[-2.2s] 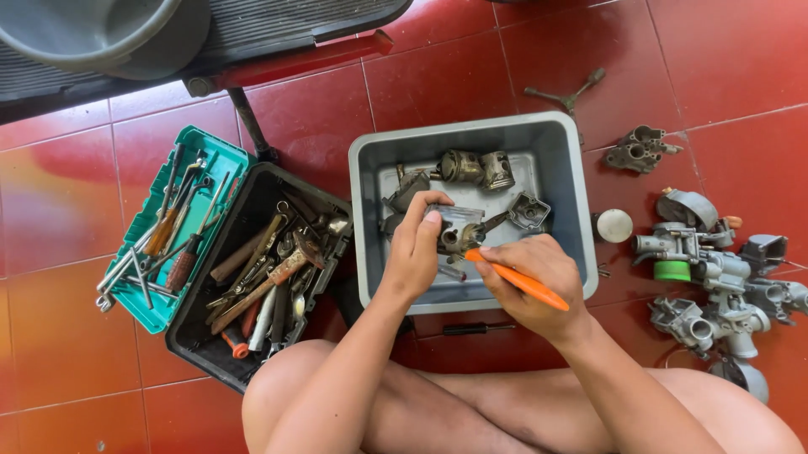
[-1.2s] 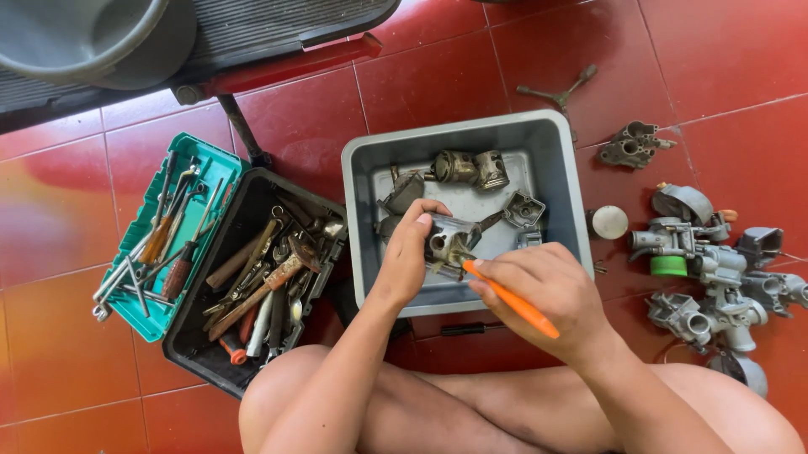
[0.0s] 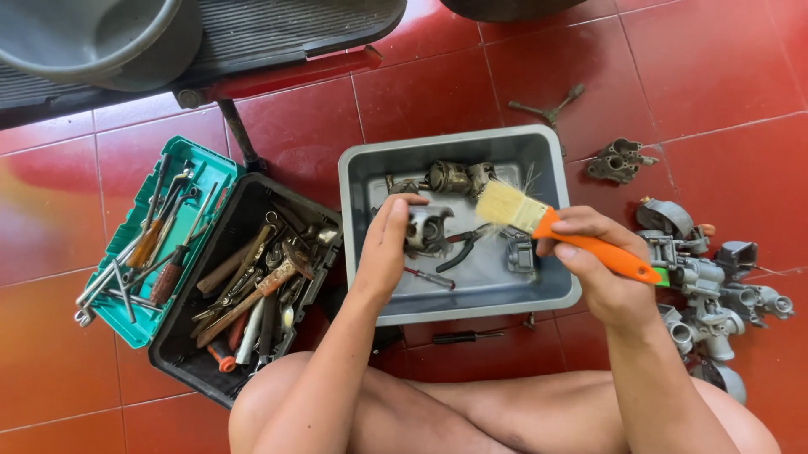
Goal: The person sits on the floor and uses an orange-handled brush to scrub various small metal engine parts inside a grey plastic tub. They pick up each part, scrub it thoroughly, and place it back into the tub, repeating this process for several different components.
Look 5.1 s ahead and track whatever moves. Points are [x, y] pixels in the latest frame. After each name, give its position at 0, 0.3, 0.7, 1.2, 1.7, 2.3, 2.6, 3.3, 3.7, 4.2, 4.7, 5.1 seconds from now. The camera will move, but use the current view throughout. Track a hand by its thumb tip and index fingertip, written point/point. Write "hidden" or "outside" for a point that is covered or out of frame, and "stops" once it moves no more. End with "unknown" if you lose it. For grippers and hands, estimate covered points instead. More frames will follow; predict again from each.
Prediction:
orange-handled paintbrush: [566, 233] [517, 266] [508, 286] [516, 288] [514, 285] [545, 271] [519, 288] [511, 295] [512, 300] [523, 280] [529, 277] [510, 291]
silver metal piston: [425, 228] [421, 234] [439, 241] [453, 251] [452, 259] [464, 267] [460, 254] [439, 244] [448, 251] [452, 253] [444, 241] [446, 245]
left hand: [396, 203]/[426, 205] [386, 198]/[428, 210] [398, 204]/[444, 225] [422, 216]/[456, 235] [433, 226]/[460, 244] [447, 254]/[462, 238] [449, 262]/[452, 227] [387, 211]/[441, 228] [405, 216]/[453, 237] [409, 217]/[459, 240] [397, 209]/[445, 228] [406, 213]/[447, 232]
right hand: [565, 257]/[557, 233] [517, 285]/[521, 238] [510, 306]/[488, 274] [507, 302]/[493, 267] [503, 302]/[488, 273] [533, 291]/[516, 263] [503, 291]/[493, 266] [510, 323]/[493, 290] [509, 329]/[490, 296] [534, 303]/[511, 278] [526, 298]/[511, 272] [505, 310]/[489, 281]

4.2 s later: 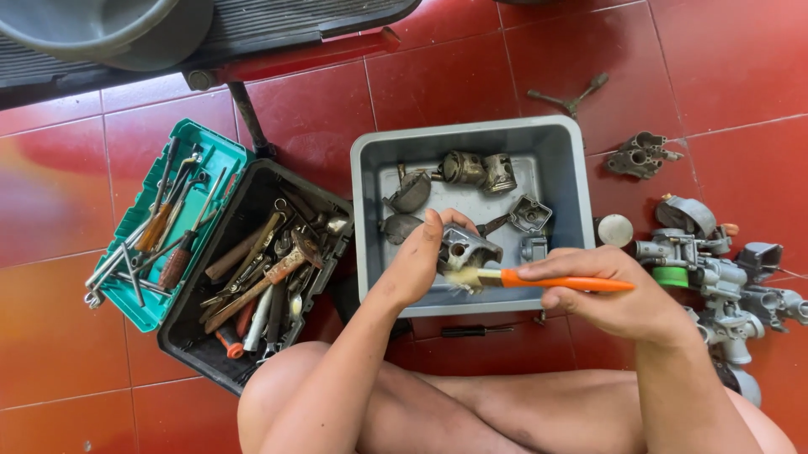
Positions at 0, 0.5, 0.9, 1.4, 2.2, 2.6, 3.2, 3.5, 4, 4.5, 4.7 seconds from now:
orange-handled paintbrush: [539, 280] [547, 278] [526, 291] [507, 291] [570, 239] [518, 257] [498, 271] [524, 254] [507, 269] [503, 279] [504, 291]
silver metal piston: [466, 250] [457, 237] [460, 242] [458, 244] [435, 227] [443, 244] [440, 241] [450, 247] [441, 236] [442, 241] [451, 239]
left hand: [423, 212]/[472, 236] [411, 203]/[458, 224] [421, 208]/[460, 228] [414, 203]/[458, 225] [393, 187]/[439, 212] [418, 221]/[447, 222] [420, 211]/[451, 217] [424, 217]/[447, 221] [420, 203]/[446, 219] stops
right hand: [549, 305]/[526, 278] [542, 299]/[528, 272] [520, 311]/[505, 280] [495, 297]/[478, 283] [560, 252]/[552, 226] [502, 267]/[491, 249] [484, 274]/[476, 254] [522, 268]/[503, 252] [499, 283]/[482, 266] [495, 293]/[478, 276] [491, 301]/[474, 284]

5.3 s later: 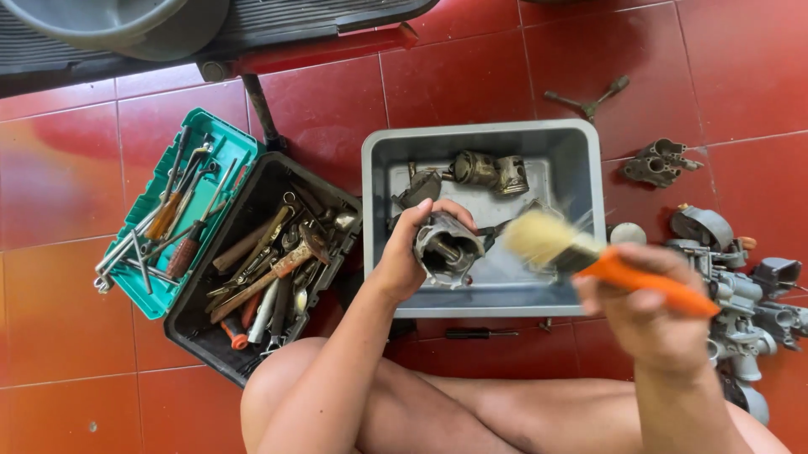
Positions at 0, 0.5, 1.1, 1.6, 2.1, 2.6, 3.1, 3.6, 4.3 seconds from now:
orange-handled paintbrush: [609, 267] [527, 306] [517, 301] [506, 312] [504, 316] [500, 312] [580, 251] [513, 301] [512, 304]
silver metal piston: [448, 247] [465, 250] [470, 249] [473, 244] [471, 247] [469, 246] [395, 227] [456, 237] [470, 259]
left hand: [424, 203]/[468, 225] [445, 212]/[475, 233] [445, 213]/[474, 229] [447, 215]/[469, 213] [447, 212]/[469, 216] [454, 217]/[463, 210] [353, 185]/[409, 191] [423, 202]/[465, 212] [454, 240]/[472, 230]
right hand: [643, 310]/[624, 259] [528, 324]/[512, 291] [502, 308]/[490, 276] [486, 307]/[480, 273] [483, 307]/[475, 277] [479, 303]/[470, 275] [569, 258]/[578, 233] [503, 318]/[508, 285] [495, 294]/[489, 271]

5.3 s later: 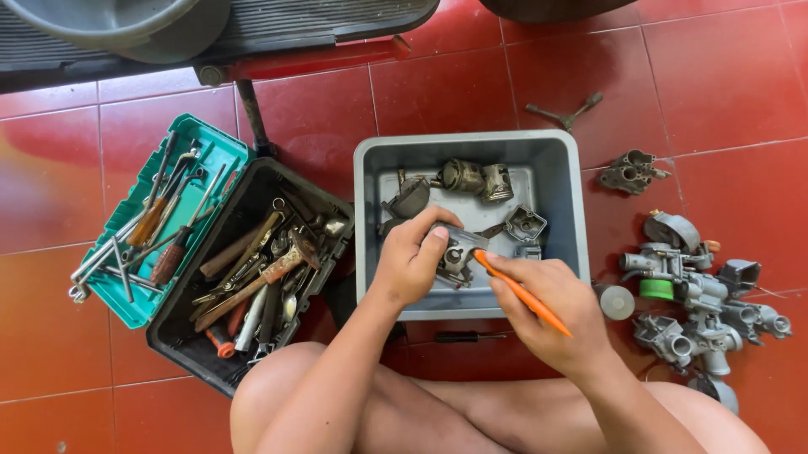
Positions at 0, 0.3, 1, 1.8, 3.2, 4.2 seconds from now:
orange-handled paintbrush: [514, 286] [506, 292] [507, 295] [575, 259] [565, 234] [515, 261]
silver metal piston: [460, 252] [459, 256] [460, 248] [405, 211] [417, 222] [492, 246]
left hand: [439, 235]/[459, 229] [445, 234]/[461, 229] [441, 227]/[464, 224] [370, 192]/[404, 186] [388, 203]/[416, 193] [479, 243]/[490, 227]
right hand: [498, 285]/[490, 265] [489, 284]/[488, 268] [492, 287]/[489, 270] [561, 272]/[574, 248] [552, 280]/[549, 236] [497, 282]/[513, 227]

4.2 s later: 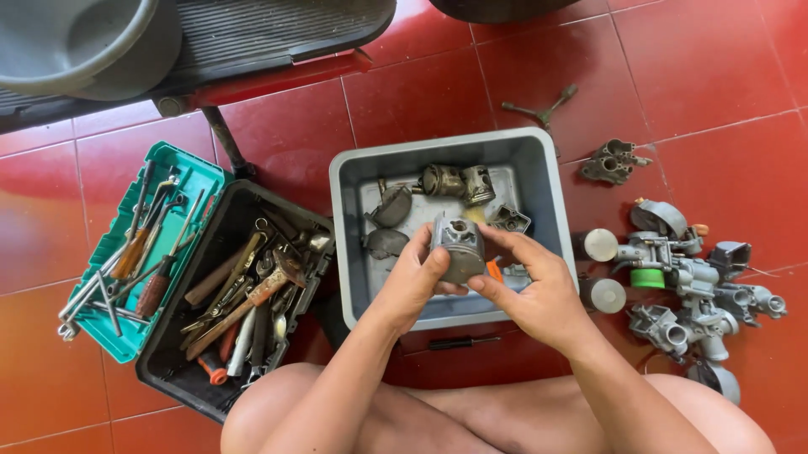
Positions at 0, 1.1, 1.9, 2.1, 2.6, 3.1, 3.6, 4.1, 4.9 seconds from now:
silver metal piston: [458, 248] [586, 202] [606, 218] [599, 226] stops
grey metal assembly with coil spring: [391, 206] [391, 206] [391, 206] [391, 206] [412, 235] [424, 246] [447, 251] [456, 244] [396, 245]
left hand: [443, 247]/[458, 227] [472, 283]/[463, 267] [421, 233]/[422, 221] [370, 212]/[382, 202] [352, 215]/[367, 207] [449, 286]/[435, 225] [455, 287]/[454, 227] [444, 262]/[428, 197] [368, 203]/[409, 202]
right hand: [465, 285]/[478, 228] [563, 222]/[595, 186] [598, 204]/[616, 183] [501, 228]/[496, 216] [430, 254]/[428, 227] [440, 263]/[460, 243] [454, 247]/[486, 211] [446, 245]/[494, 228] [483, 277]/[494, 259]

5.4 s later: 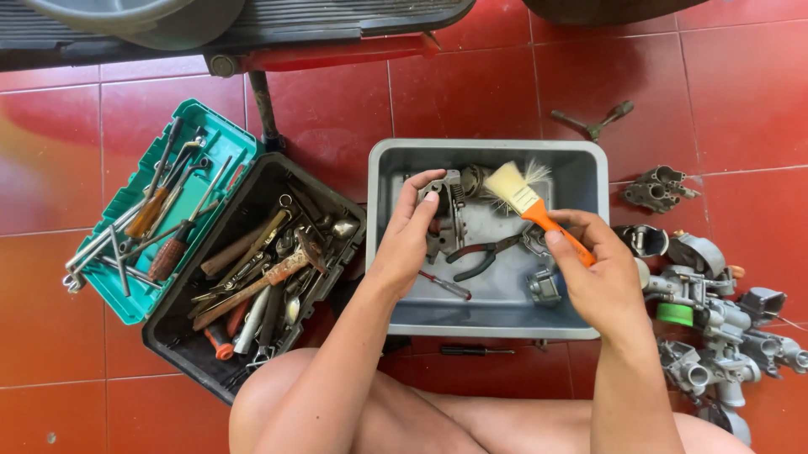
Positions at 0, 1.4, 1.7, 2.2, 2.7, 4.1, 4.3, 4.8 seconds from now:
orange-handled paintbrush: [540, 216] [519, 269] [518, 261] [531, 252] [593, 245] [565, 239] [516, 285] [570, 249]
grey metal assembly with coil spring: [443, 214] [469, 226] [469, 223] [474, 228] [446, 203] [479, 223] [444, 205] [437, 220]
left hand: [431, 197]/[445, 174] [459, 209]/[469, 186] [449, 205]/[463, 181] [459, 220]/[475, 194] [426, 183]/[439, 152] [456, 203]/[467, 170] [411, 178]/[421, 148] [398, 180]/[442, 180]
right hand: [552, 239]/[550, 217] [499, 256]/[490, 241] [498, 259]/[494, 235] [517, 246]/[497, 237] [577, 250]/[567, 230] [543, 256]/[542, 224] [507, 278]/[498, 282] [563, 254]/[548, 218]

